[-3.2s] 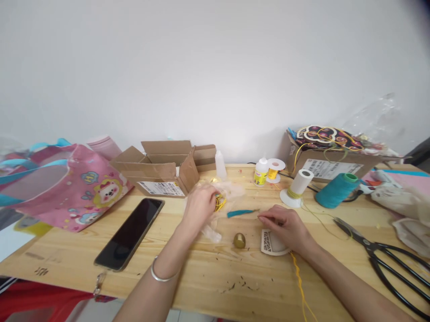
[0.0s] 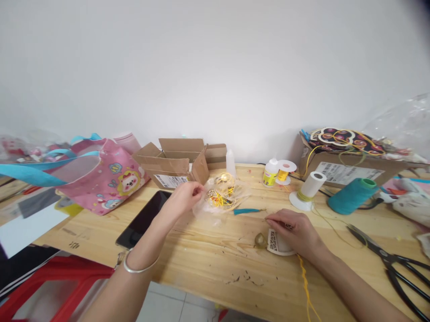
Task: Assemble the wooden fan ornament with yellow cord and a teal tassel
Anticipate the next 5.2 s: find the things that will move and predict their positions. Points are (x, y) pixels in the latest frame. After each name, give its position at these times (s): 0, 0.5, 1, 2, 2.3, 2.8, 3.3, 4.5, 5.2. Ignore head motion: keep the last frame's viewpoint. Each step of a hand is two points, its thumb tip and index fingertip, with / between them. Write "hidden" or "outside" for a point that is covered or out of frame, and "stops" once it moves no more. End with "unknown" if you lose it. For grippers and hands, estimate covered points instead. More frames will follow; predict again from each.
wooden fan ornament with yellow cord: (281, 242) (281, 243) (280, 244) (282, 235) (281, 233) stops
left hand: (202, 193)/(204, 195) (213, 196)/(219, 200) (216, 202)/(222, 203) (264, 198)/(263, 194) (264, 203)/(262, 197) (267, 206)/(264, 199) (267, 206)/(265, 200) (269, 205)/(268, 202) (263, 198)/(262, 199)
right hand: (270, 220)/(265, 222) (271, 219)/(265, 221) (268, 221)/(264, 223) (271, 204)/(269, 206) (274, 206)/(271, 208) (274, 206)/(273, 209) (274, 206)/(273, 209) (272, 208)/(270, 207) (275, 210)/(272, 208)

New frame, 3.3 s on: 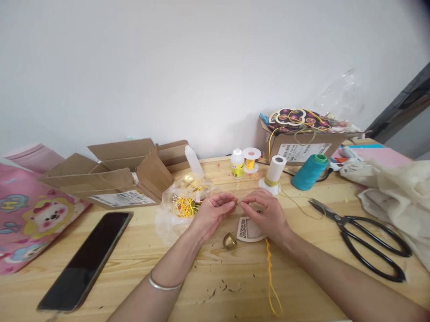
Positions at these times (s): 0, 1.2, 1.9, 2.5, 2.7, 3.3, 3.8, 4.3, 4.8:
small brass bell: (230, 241) (230, 241) (230, 241) (235, 215) (236, 209) (239, 194) stops
wooden fan ornament with yellow cord: (252, 230) (252, 229) (251, 230) (247, 218) (246, 216) (242, 225) (261, 240) (261, 229) (258, 229)
left hand: (235, 204)/(233, 197) (236, 203)/(236, 199) (231, 195)/(230, 197) (226, 192)/(225, 195) (225, 191)/(224, 195) (223, 208)/(223, 214) (230, 203)/(233, 206) (236, 197)/(238, 193) (242, 198)/(243, 200)
right hand: (243, 202)/(241, 206) (241, 204)/(239, 204) (244, 206)/(241, 204) (247, 305)/(240, 305) (245, 306)/(241, 308) (240, 196)/(234, 188) (245, 220)/(237, 222) (243, 200)/(239, 202) (241, 203)/(235, 203)

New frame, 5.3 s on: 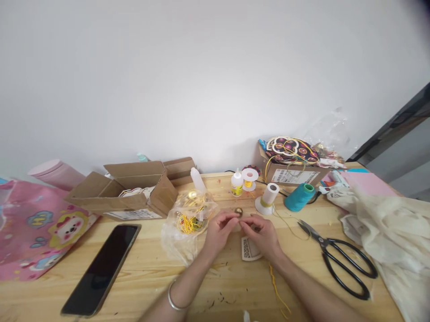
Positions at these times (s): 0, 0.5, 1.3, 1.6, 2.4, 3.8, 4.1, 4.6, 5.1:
small brass bell: (239, 212) (238, 213) (239, 215) (241, 216) (240, 217) (240, 231) (239, 231) (241, 227) (240, 227)
left hand: (237, 218)/(238, 215) (241, 216)/(240, 209) (240, 219)/(244, 211) (240, 220)/(244, 211) (237, 220)/(243, 209) (236, 229)/(238, 229) (236, 230)/(238, 228) (232, 224)/(232, 228) (236, 221)/(237, 225)
right hand: (242, 221)/(239, 223) (248, 217)/(246, 217) (247, 220)/(246, 222) (247, 219)/(245, 221) (245, 221)/(244, 215) (242, 236)/(236, 225) (242, 234)/(234, 226) (244, 233)/(239, 221) (242, 228)/(236, 220)

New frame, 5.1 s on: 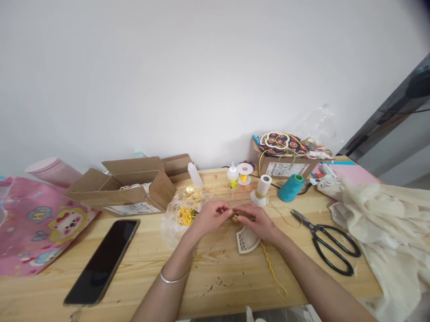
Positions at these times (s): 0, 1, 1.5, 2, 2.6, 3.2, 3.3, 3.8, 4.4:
wooden fan ornament with yellow cord: (248, 240) (247, 242) (247, 240) (247, 242) (247, 244) (248, 242) (246, 243) (245, 243) (238, 241)
left hand: (231, 211)/(233, 215) (237, 215)/(237, 218) (206, 239)/(202, 247) (127, 247)/(97, 238) (126, 248)/(90, 239) (216, 236)/(220, 234) (233, 232)/(234, 219) (238, 226)/(243, 222) (237, 228)/(239, 213)
right hand: (238, 218)/(232, 211) (239, 217)/(235, 218) (236, 217)/(234, 220) (233, 218)/(231, 220) (233, 218)/(232, 220) (235, 216)/(236, 219) (237, 215)/(236, 218) (238, 215)/(238, 216) (237, 209)/(237, 211)

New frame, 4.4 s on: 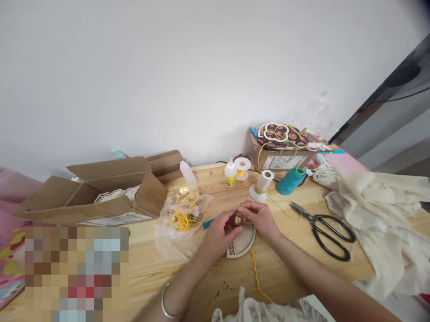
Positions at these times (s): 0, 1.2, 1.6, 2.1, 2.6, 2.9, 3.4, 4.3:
small brass bell: (238, 220) (238, 220) (240, 223) (242, 222) (247, 220) (239, 221) (235, 228) (238, 224)
wooden fan ornament with yellow cord: (242, 242) (241, 235) (243, 236) (247, 241) (252, 244) (247, 241) (241, 247) (242, 247)
left hand: (240, 228)/(240, 211) (240, 217)/(245, 219) (244, 228)/(243, 216) (246, 229)/(245, 218) (251, 235)/(247, 214) (244, 224)/(246, 213) (238, 218)/(240, 217) (237, 217)/(237, 217)
right hand: (238, 208)/(238, 210) (238, 207)/(239, 213) (242, 210)/(237, 212) (241, 215)/(242, 216) (248, 201)/(248, 202) (238, 212)/(237, 212) (236, 214)/(234, 213) (236, 212)/(234, 215)

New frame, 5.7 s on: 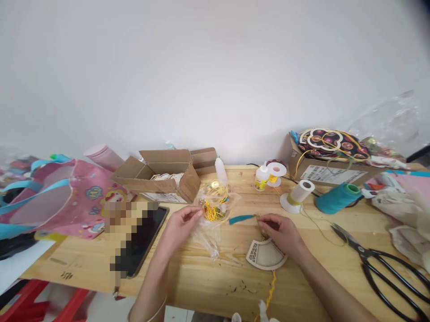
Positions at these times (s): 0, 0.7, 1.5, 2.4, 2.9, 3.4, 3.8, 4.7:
small brass bell: (264, 231) (266, 225) (262, 230) (257, 233) stops
left hand: (204, 213)/(204, 212) (269, 235)/(266, 212) (273, 242)/(270, 218) (203, 204)/(205, 207) (204, 202)/(207, 202) (203, 208)/(206, 206) (203, 205)/(209, 195) unknown
right hand: (259, 223)/(256, 221) (266, 218)/(263, 217) (265, 222)/(264, 220) (259, 226)/(259, 225) stops

